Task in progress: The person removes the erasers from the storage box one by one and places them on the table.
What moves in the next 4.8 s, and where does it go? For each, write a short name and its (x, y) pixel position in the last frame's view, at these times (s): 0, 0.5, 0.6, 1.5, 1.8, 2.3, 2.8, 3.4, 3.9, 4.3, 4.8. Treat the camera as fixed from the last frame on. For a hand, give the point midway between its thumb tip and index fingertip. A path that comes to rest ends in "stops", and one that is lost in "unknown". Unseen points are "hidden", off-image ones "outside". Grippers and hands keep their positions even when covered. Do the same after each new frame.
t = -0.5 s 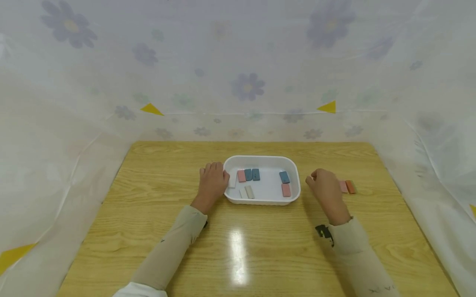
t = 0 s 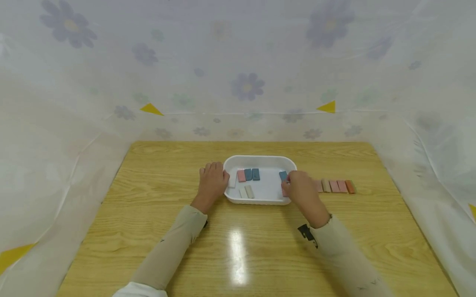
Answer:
pink eraser: (284, 191) hidden hidden hidden hidden (276, 184) (274, 180) (271, 174) (304, 171) (314, 180) (311, 188)
right hand: (288, 185) (285, 190) (284, 189) (282, 188) (284, 187) (280, 186) (277, 184) (276, 178) (308, 174) (318, 184) (316, 193)

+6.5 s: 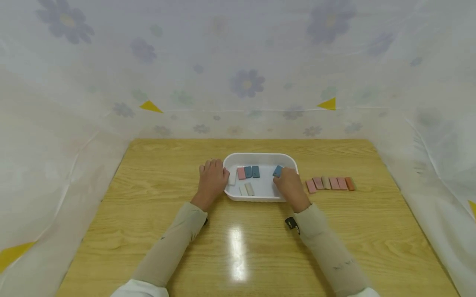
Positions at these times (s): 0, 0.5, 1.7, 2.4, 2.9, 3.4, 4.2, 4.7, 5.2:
blue eraser: (277, 171) hidden (271, 170) (272, 164) (299, 164) (342, 179) (355, 195) stops
right hand: (281, 180) (277, 174) (275, 174) (276, 167) (304, 167) (345, 182) (359, 199) (360, 194) (301, 172)

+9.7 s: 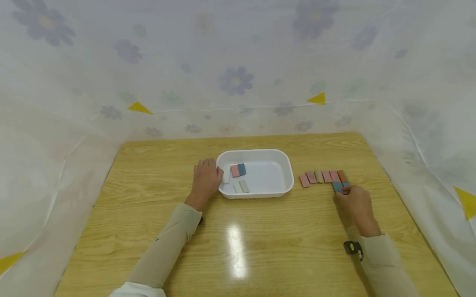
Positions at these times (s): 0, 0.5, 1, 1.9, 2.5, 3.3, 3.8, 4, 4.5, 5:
beige eraser: (244, 186) (244, 186) (244, 186) (244, 186) (242, 184) (243, 178) (248, 163) (248, 162) (271, 164) (315, 168)
right hand: (342, 192) (342, 195) (329, 182) (253, 188) (248, 189) (248, 183) (252, 169) (253, 168) (277, 170) (320, 173)

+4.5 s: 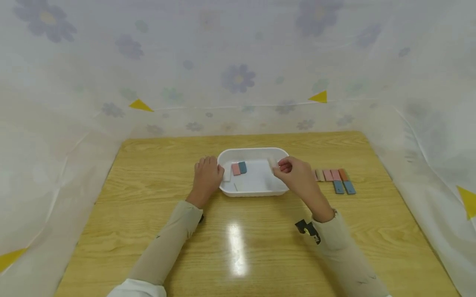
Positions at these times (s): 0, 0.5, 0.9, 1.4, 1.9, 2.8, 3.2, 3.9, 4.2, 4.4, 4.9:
beige eraser: (272, 163) (316, 167) (333, 175) (333, 184) stops
right hand: (278, 168) (321, 172) (337, 181) (337, 191) (337, 190) (312, 174) (266, 182) (243, 190) stops

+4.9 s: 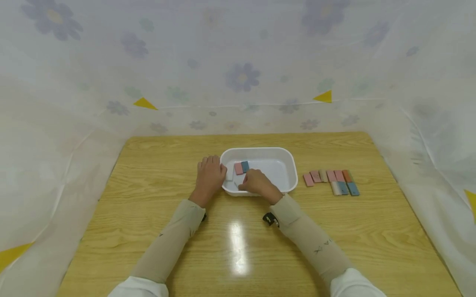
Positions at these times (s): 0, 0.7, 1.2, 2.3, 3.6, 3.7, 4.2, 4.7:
white eraser: (238, 181) (245, 167) (263, 163) (328, 177) (326, 187) stops
right hand: (244, 188) (250, 173) (268, 169) (333, 183) (332, 194) (332, 194) (316, 176) (274, 168)

